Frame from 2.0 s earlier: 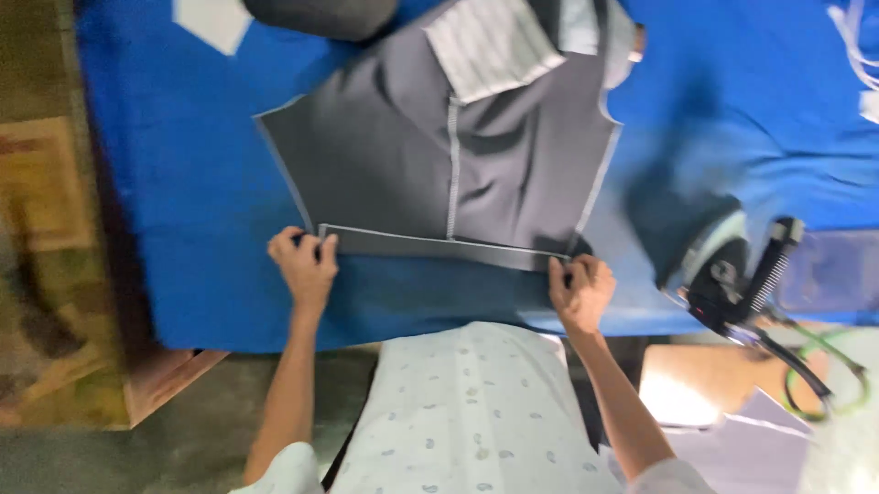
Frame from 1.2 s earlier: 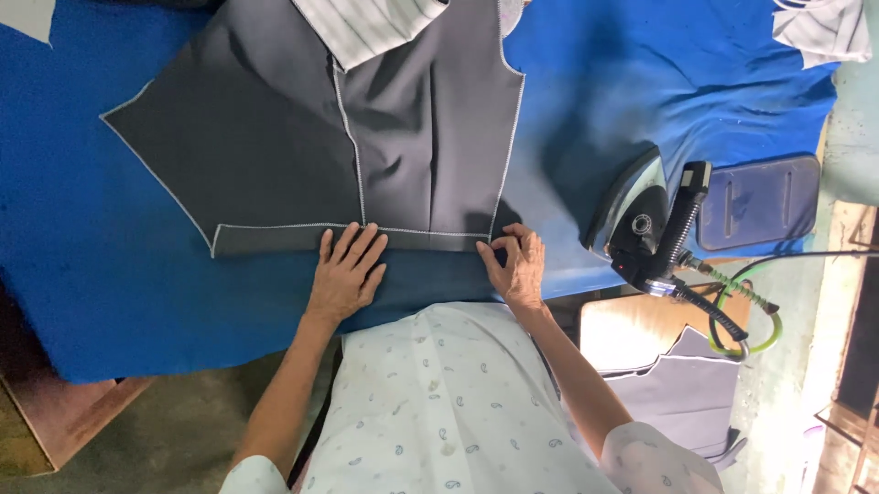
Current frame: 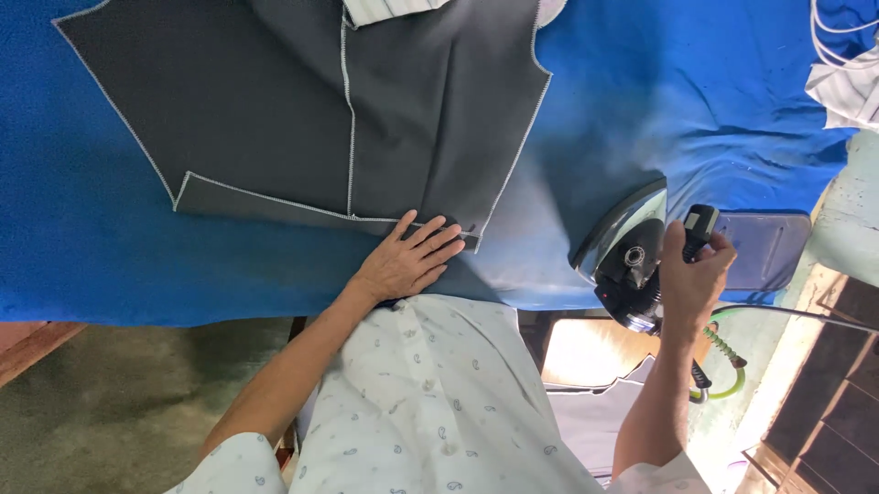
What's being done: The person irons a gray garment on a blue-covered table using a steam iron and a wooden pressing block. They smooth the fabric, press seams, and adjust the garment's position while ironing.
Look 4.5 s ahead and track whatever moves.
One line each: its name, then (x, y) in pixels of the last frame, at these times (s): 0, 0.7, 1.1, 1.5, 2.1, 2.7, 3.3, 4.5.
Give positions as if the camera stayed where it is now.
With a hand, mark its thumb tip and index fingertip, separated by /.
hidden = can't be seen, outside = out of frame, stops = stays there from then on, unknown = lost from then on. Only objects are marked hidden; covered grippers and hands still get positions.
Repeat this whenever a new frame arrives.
steam iron: (637, 258) (527, 270) (521, 280) (502, 269) (482, 267) (462, 264) (457, 261) (425, 258)
left hand: (444, 267)/(465, 242) (446, 267)/(469, 246) (449, 265)/(471, 243) (395, 260)/(415, 238) (392, 258)/(411, 238) (334, 247)/(348, 228) (352, 223)/(317, 220) (319, 212)/(296, 216)
right hand: (677, 225)/(703, 237) (518, 296)/(544, 275) (488, 313)/(515, 291) (474, 314)/(498, 291) (446, 309)/(473, 285) (420, 313)/(449, 285) (413, 308)/(440, 282) (373, 301)/(401, 272)

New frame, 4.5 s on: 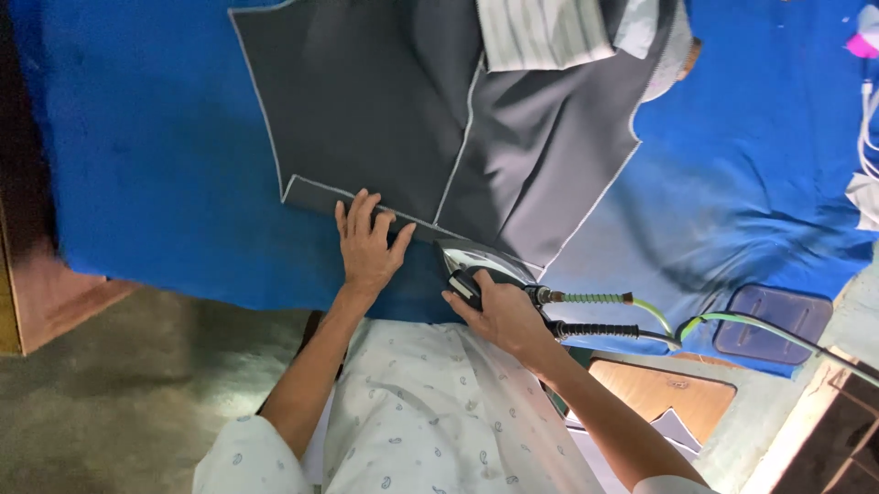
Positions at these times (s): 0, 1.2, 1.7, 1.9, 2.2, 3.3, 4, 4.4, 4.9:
gray garment: (446, 117) (464, 110) (433, 130) stops
steam iron: (486, 280) (502, 289) (502, 288) (504, 289) (495, 288) (531, 302) (576, 319) stops
wooden pressing block: (691, 56) (691, 56) (661, 57) (646, 57) (620, 58) (469, 249) (447, 226) (473, 223) (466, 240)
left hand: (413, 222)/(392, 222) (629, 58)/(614, 73) unknown
right hand: (450, 312)/(475, 289) (463, 304)/(471, 295) (475, 317)/(475, 301) (480, 314)/(478, 302) (464, 313)/(470, 299) (513, 329)/(520, 308) (554, 342)/(569, 331) (548, 341)/(559, 327) (549, 348)/(560, 331)

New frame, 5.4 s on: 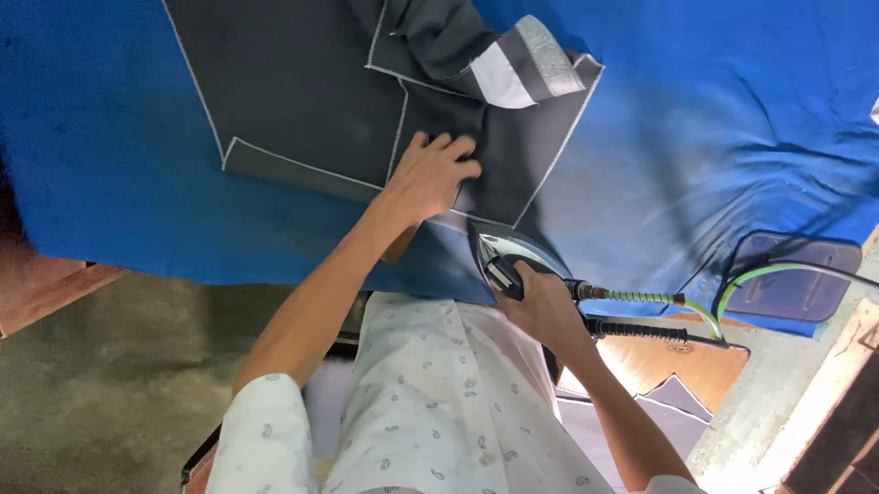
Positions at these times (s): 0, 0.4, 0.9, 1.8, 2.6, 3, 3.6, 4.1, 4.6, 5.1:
steam iron: (519, 269) (502, 261) (500, 268) (578, 287) (548, 275) (550, 275) (622, 259) (683, 223) (665, 228) (665, 228)
wooden pressing block: (401, 242) (401, 242) (415, 195) (431, 218) (431, 218) (440, 204) (477, 247) (267, 137) (107, 120) (107, 120)
left hand: (453, 177)/(475, 178) (456, 154)/(469, 160) (443, 204)/(423, 167) (486, 253)/(499, 234) (469, 260)/(490, 237) (464, 217)/(440, 182) (493, 257)/(531, 244) (288, 149)/(263, 100) (326, 222)/(341, 207) (366, 227)/(385, 209)
right hand: (494, 293)/(511, 280) (476, 287)/(495, 276) (473, 297)/(490, 283) (563, 295)/(583, 306) (531, 302)/(546, 294) (522, 308)/(539, 296) (607, 254)/(627, 256) (661, 228)/(752, 236) (647, 207)/(754, 229) (390, 243)/(395, 219)

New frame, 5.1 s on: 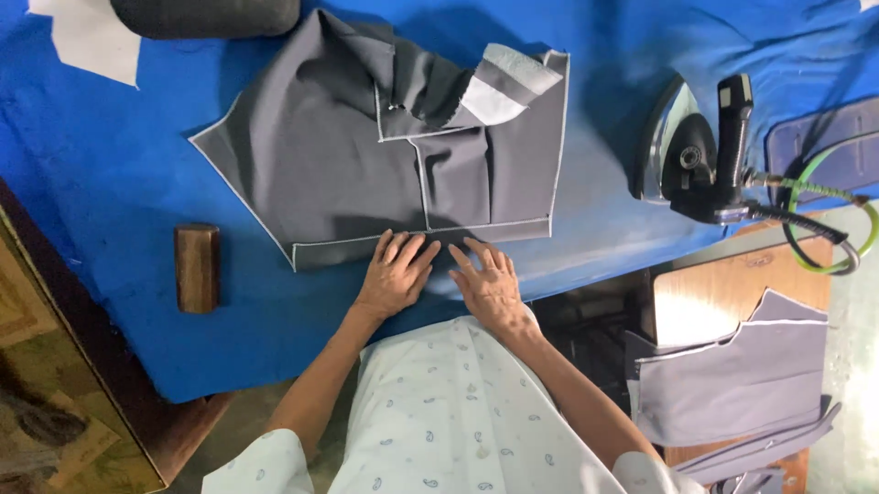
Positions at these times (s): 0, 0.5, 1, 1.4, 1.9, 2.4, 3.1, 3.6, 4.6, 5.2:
gray garment: (391, 154) (391, 154) (391, 154) (391, 154) (391, 154) (391, 154) (391, 154) (386, 138) (381, 132) (353, 143)
steam iron: (696, 155) (696, 155) (694, 160) (647, 202) (457, 276) (455, 271) (431, 269) (450, 293) (450, 293) (432, 275)
left hand: (430, 266)/(439, 244) (417, 269)/(431, 248) (415, 269)/(426, 248) (408, 264)/(420, 244) (410, 264)/(421, 243) (354, 280)/(349, 252) (333, 287)/(326, 263) (328, 289)/(322, 264) (311, 259)/(295, 267) (296, 256)/(291, 260)
right hand: (455, 271)/(452, 249) (570, 221)/(579, 207) (708, 123)/(752, 145) (656, 162)/(658, 181) (446, 300)/(476, 281) (424, 297)/(457, 286) (405, 310)/(439, 286) (293, 251)/(299, 240) (307, 195)/(269, 187) (401, 312)/(436, 282)

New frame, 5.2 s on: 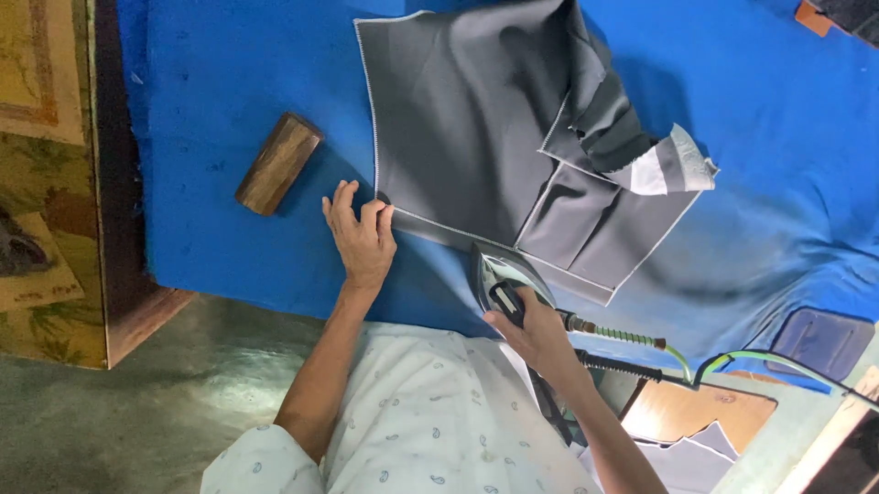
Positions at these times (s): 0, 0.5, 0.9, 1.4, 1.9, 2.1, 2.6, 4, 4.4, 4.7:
steam iron: (512, 295) (485, 280) (477, 272) (455, 264) (456, 267) (456, 265) (455, 264) (431, 255) (446, 261) (446, 259)
left hand: (392, 208)/(381, 208) (390, 207)/(381, 210) (387, 205)/(378, 207) (379, 213)/(379, 197) (379, 235)/(384, 215) (385, 216)/(383, 211) (385, 199)/(367, 202) (362, 227)/(377, 216) (361, 236)/(380, 222) (359, 236)/(378, 223)
right hand: (480, 320)/(511, 302) (445, 311)/(479, 290) (436, 296)/(470, 281) (416, 292)/(451, 275) (416, 290)/(451, 276) (416, 289)/(451, 276) (416, 284)/(450, 275) (399, 280)/(421, 264) (399, 277)/(436, 279) (404, 274)/(442, 273)

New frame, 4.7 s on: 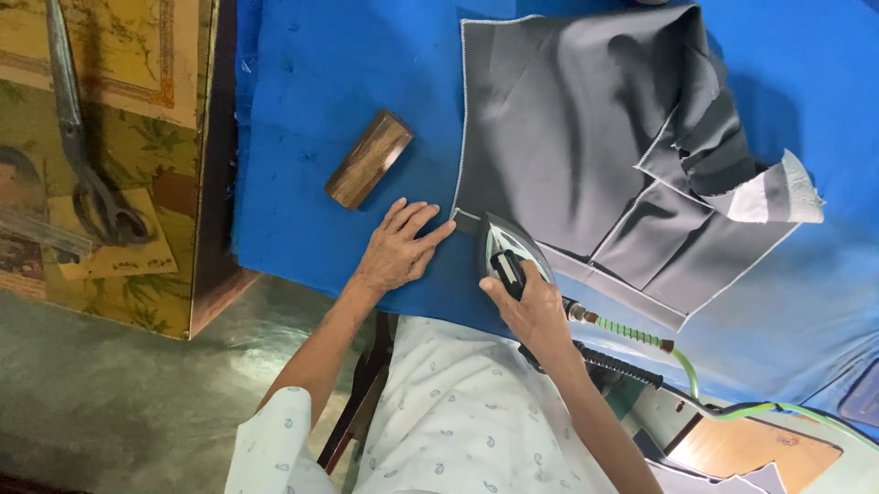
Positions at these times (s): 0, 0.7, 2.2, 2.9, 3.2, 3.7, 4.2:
steam iron: (518, 269) (474, 237) (564, 311) (539, 289) (545, 294) (534, 281) (516, 274)
wooden pressing block: (368, 159) (378, 144) (367, 160) stops
left hand: (432, 237)/(454, 226) (389, 155)/(380, 122) (450, 240)/(460, 228) (456, 217)/(435, 204) (478, 253)/(489, 231) (443, 241)/(463, 226) (429, 235)/(449, 221)
right hand: (478, 281)/(511, 282) (423, 233)/(452, 233) (529, 319)/(553, 326) (501, 320)/(531, 309) (510, 309)/(542, 312) (488, 302)/(525, 299) (472, 294)/(507, 293)

